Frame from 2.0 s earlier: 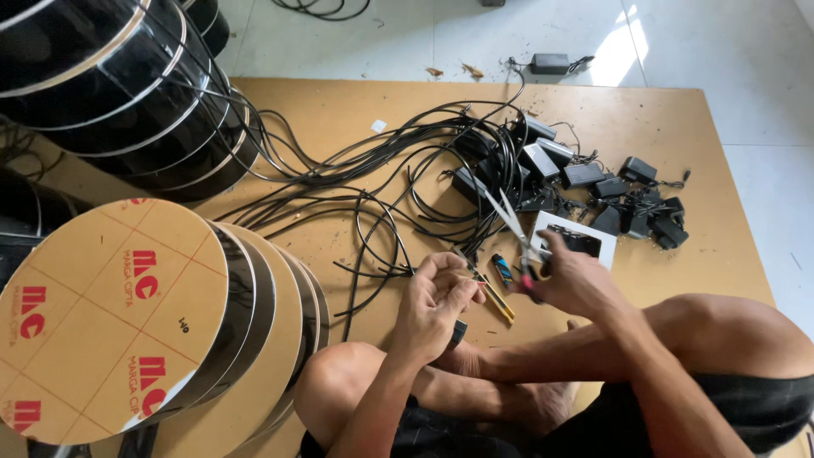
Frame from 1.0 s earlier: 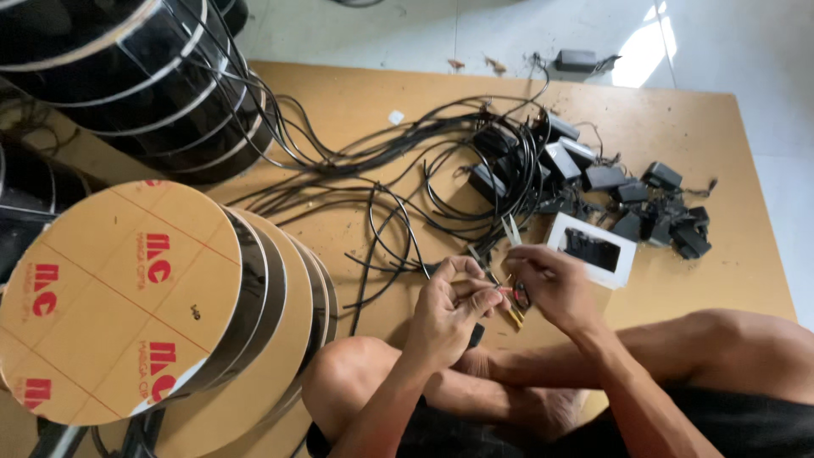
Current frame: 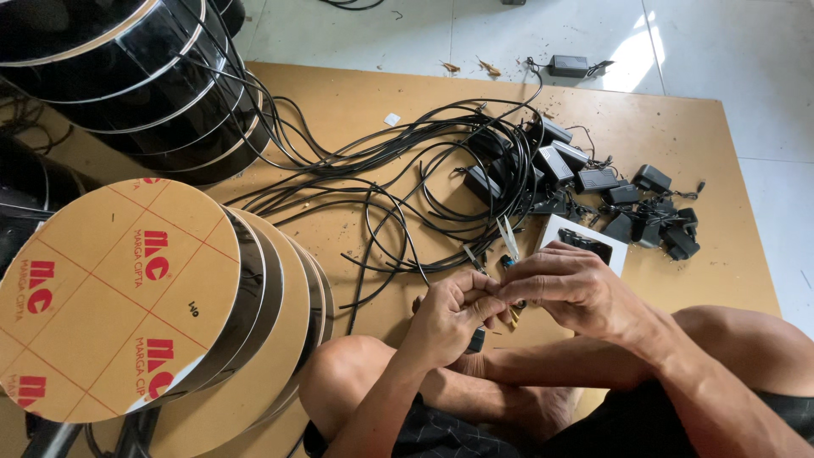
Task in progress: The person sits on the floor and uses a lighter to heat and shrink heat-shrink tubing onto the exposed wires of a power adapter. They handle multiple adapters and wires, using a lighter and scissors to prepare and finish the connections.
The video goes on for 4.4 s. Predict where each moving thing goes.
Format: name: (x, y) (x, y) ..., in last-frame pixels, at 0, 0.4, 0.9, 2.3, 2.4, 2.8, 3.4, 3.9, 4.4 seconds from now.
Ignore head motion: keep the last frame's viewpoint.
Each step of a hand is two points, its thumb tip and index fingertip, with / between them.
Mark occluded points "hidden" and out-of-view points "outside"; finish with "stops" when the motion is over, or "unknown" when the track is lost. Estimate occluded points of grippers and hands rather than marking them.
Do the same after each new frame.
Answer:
black power adapter with cord: (476, 341) (478, 347) (488, 325) (472, 306) (471, 308) (473, 310) (478, 316) stops
left hand: (507, 301)/(507, 293) (510, 309)/(509, 281) (511, 291)/(510, 274) (478, 275)/(473, 263) (478, 275)/(472, 263) (486, 278)/(480, 270) (495, 285)/(489, 277) stops
right hand: (517, 288)/(501, 297) (512, 293)/(500, 302) (517, 271)/(506, 280) (576, 241)/(574, 254) (579, 243)/(575, 255) (588, 232)/(585, 240) (522, 285)/(517, 275) (518, 283)/(517, 278) (516, 280)/(513, 276)

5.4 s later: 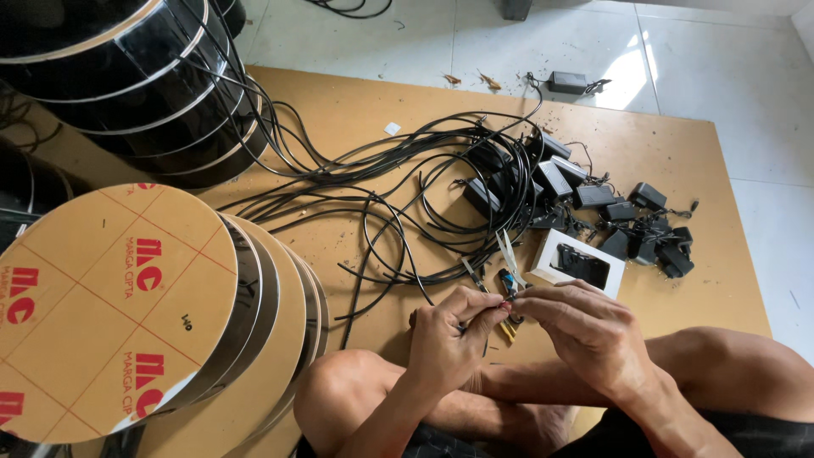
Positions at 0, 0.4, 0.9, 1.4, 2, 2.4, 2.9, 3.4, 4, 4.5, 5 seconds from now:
left hand: (508, 314)/(501, 303) (507, 315)/(502, 303) (510, 316)/(506, 303) (512, 325)/(510, 309) (519, 335)/(515, 320) (518, 337)/(516, 320) (522, 330)/(525, 315) (511, 311)/(518, 307) (512, 317)/(522, 301) (492, 305)/(498, 317) (514, 314)/(515, 304)
right hand: (529, 314)/(514, 308) (527, 314)/(522, 298) (525, 318)/(521, 306) (531, 317)/(519, 314) (532, 324)/(522, 323) (530, 328)/(524, 326) (537, 323)/(533, 320) (531, 317)/(523, 304) (522, 322)/(514, 311) (515, 319)/(510, 317) (524, 317)/(521, 307)

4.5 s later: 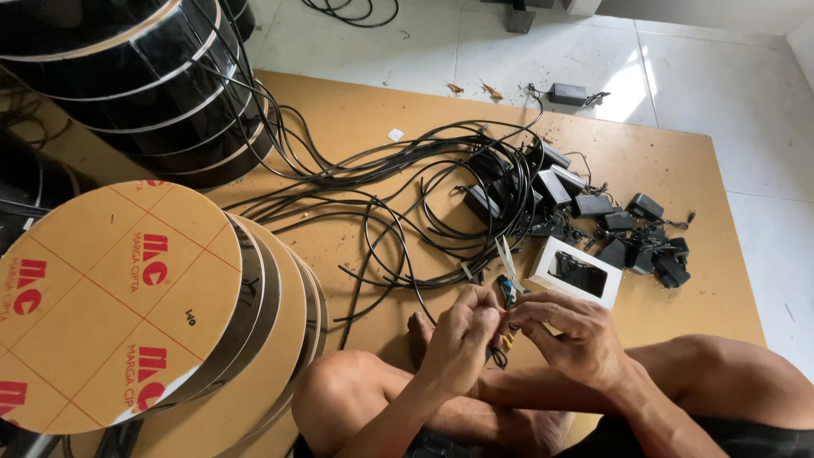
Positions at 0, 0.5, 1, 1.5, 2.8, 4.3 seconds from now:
black power adapter with cord: (495, 352) (497, 348) (497, 348) (494, 351) (488, 349) (467, 322)
small black heat-shrink tube: hidden hidden hidden hidden (511, 306) (487, 280)
left hand: (491, 306)/(497, 318) (513, 315)/(514, 306) (511, 316)/(513, 309) (516, 324)/(516, 313) (508, 318)/(510, 302) (472, 291)/(471, 269)
right hand: (514, 320)/(509, 318) (523, 318)/(520, 309) (532, 316)/(522, 303) (526, 323)/(519, 308) (535, 310)/(522, 308) (563, 274)/(563, 276)

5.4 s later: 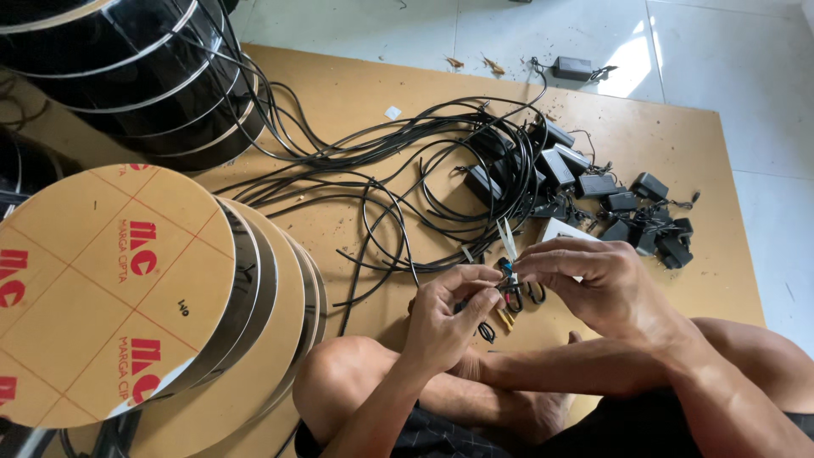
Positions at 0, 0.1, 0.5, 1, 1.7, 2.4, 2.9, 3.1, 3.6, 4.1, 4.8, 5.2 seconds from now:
black power adapter with cord: (481, 329) (480, 330) (483, 334) (483, 334) (485, 328) (464, 309) (446, 282) (447, 281) (441, 272) (457, 287) (455, 289) (471, 304)
small black heat-shrink tube: (511, 280) (509, 280) (506, 285) (504, 292) (505, 293) (470, 259) (447, 237) (436, 233) (431, 229) (466, 250) (482, 268) (482, 267)
left hand: (496, 292)/(502, 279) (497, 295)/(503, 280) (498, 297)/(504, 284) (498, 298)/(505, 284) (504, 301)/(498, 278) (484, 283)/(470, 248) (448, 252)/(434, 228) (438, 249)/(428, 229) (427, 246)/(424, 226) (456, 262)/(446, 234) (479, 278)/(480, 254) (482, 275)/(491, 267)
right hand: (530, 279)/(517, 273) (530, 276)/(516, 276) (523, 284)/(514, 272) (528, 283)/(506, 285) (521, 289)/(508, 290) (520, 246)/(510, 231) (505, 274)/(515, 281) (507, 279)/(517, 282) (510, 270)/(515, 275) (484, 241)/(473, 218) (487, 267)/(479, 264) (492, 267)/(487, 266)

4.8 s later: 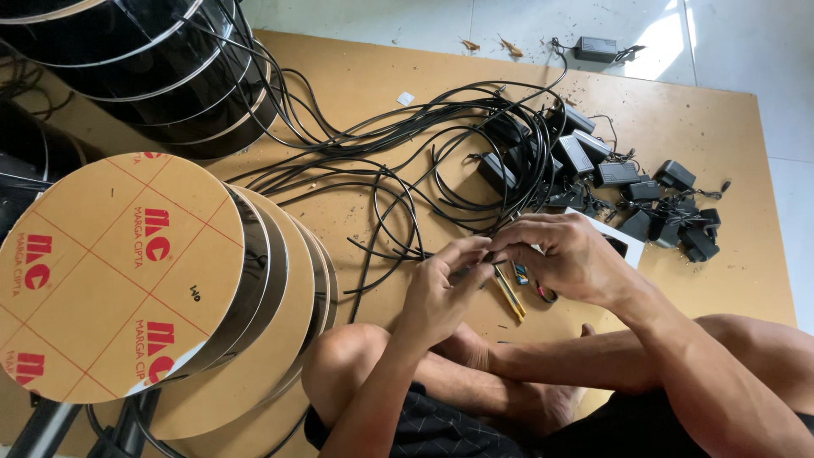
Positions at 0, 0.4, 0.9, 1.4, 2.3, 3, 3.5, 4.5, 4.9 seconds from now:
black power adapter with cord: (463, 277) (480, 292) (479, 292) (472, 284) (475, 288) (475, 281) (478, 281) (477, 295) (470, 310)
left hand: (488, 266)/(490, 241) (491, 263)/(501, 255) (483, 261)/(493, 257) (481, 259)/(487, 256) (483, 259)/(489, 258) (489, 260)/(491, 256) (490, 260)/(491, 258) (490, 258)/(492, 268) (486, 268)/(494, 289)
right hand: (497, 256)/(488, 252) (501, 255)/(497, 254) (508, 252)/(495, 247) (500, 269)/(511, 268) (513, 251)/(508, 266) (504, 248)/(502, 267) (509, 243)/(500, 256) (507, 245)/(500, 257) (500, 255)/(498, 261)

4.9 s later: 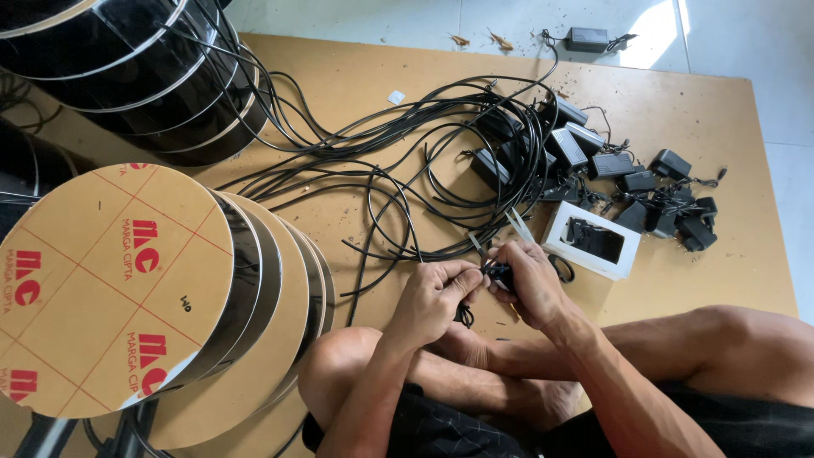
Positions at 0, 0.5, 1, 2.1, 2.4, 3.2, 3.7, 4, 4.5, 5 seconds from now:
black power adapter with cord: (463, 312) (468, 299) (465, 292) (465, 292) (466, 291) (464, 292) (467, 293) (466, 295) (466, 298) (467, 302)
left hand: (477, 269)/(486, 290) (481, 268)/(486, 273) (481, 266)/(481, 261) (481, 264)/(480, 257) (483, 265)/(482, 259) (480, 268)/(478, 259) (481, 270)/(479, 260) (482, 270)/(479, 260) (481, 266)/(479, 263) (479, 266)/(484, 270)

